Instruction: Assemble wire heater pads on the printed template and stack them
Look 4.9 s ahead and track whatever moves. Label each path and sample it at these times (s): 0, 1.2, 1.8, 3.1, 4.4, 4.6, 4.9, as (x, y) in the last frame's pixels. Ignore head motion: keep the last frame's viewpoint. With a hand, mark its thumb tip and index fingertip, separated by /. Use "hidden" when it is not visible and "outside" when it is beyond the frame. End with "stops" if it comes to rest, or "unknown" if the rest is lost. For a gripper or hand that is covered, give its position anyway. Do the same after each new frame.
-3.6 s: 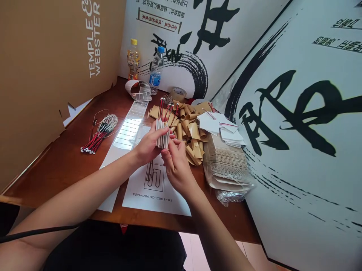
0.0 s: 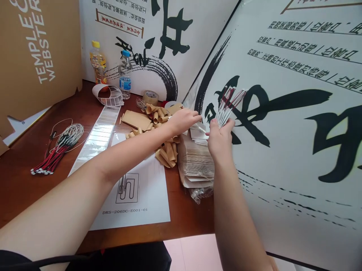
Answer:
flat brown paper-backed pad: (136, 120) (136, 120) (136, 120) (129, 119) (152, 146) (143, 154) (136, 165)

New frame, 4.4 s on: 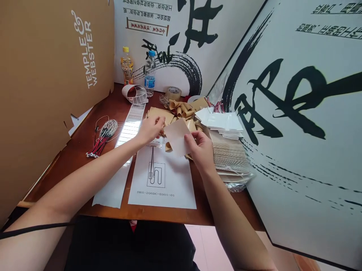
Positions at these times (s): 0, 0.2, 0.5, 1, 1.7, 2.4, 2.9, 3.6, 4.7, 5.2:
flat brown paper-backed pad: (178, 137) (171, 143) (165, 152) (170, 176) (168, 176) (167, 176) (167, 176) (170, 176) (165, 176) (164, 177)
left hand: (164, 118)/(164, 126) (163, 121)/(163, 137) (161, 152)/(156, 147) (158, 165)/(157, 166) (157, 166)/(155, 166) (158, 166)/(155, 164) (156, 160)/(155, 157) (165, 179)/(167, 182) (152, 181)/(163, 161) (153, 174)/(160, 148)
right hand: (184, 135)/(186, 138) (174, 143)/(176, 144) (172, 147)/(169, 141) (168, 169)/(176, 166) (166, 168)/(176, 166) (165, 168)/(175, 166) (165, 169)/(175, 166) (165, 167)/(175, 166) (158, 183)/(170, 192) (158, 165)/(165, 170)

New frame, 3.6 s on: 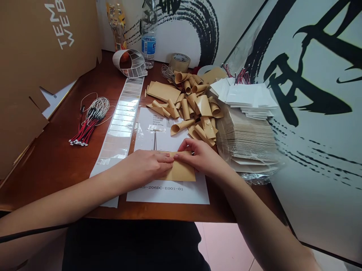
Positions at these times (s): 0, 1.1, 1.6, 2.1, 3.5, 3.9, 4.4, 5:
flat brown paper-backed pad: (175, 167) (169, 167) stops
left hand: (170, 171)/(172, 174) (153, 173)/(166, 149) (154, 165)/(163, 132) (155, 157)/(162, 138) stops
right hand: (170, 156)/(181, 155) (161, 176)/(177, 187) (161, 153)/(170, 160) (157, 180)/(158, 184) (156, 179)/(153, 182) (156, 177)/(152, 180) (154, 180)/(153, 182) (158, 180)/(155, 184)

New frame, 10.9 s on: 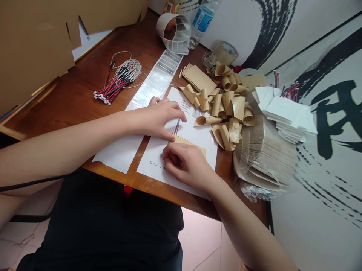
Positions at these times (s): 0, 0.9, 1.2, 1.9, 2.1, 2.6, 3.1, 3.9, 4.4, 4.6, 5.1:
left hand: (175, 138)/(184, 124) (175, 139)/(184, 124) (175, 139)/(183, 123) (177, 137)/(183, 123) (176, 137)/(183, 123) (167, 140)/(169, 142) (165, 145)/(165, 145) stops
right hand: (170, 161)/(166, 162) (168, 159)/(165, 161) (170, 159)/(167, 162) (167, 156)/(169, 156) (170, 156)/(170, 157) (175, 154)/(176, 157) (170, 158)/(170, 162) stops

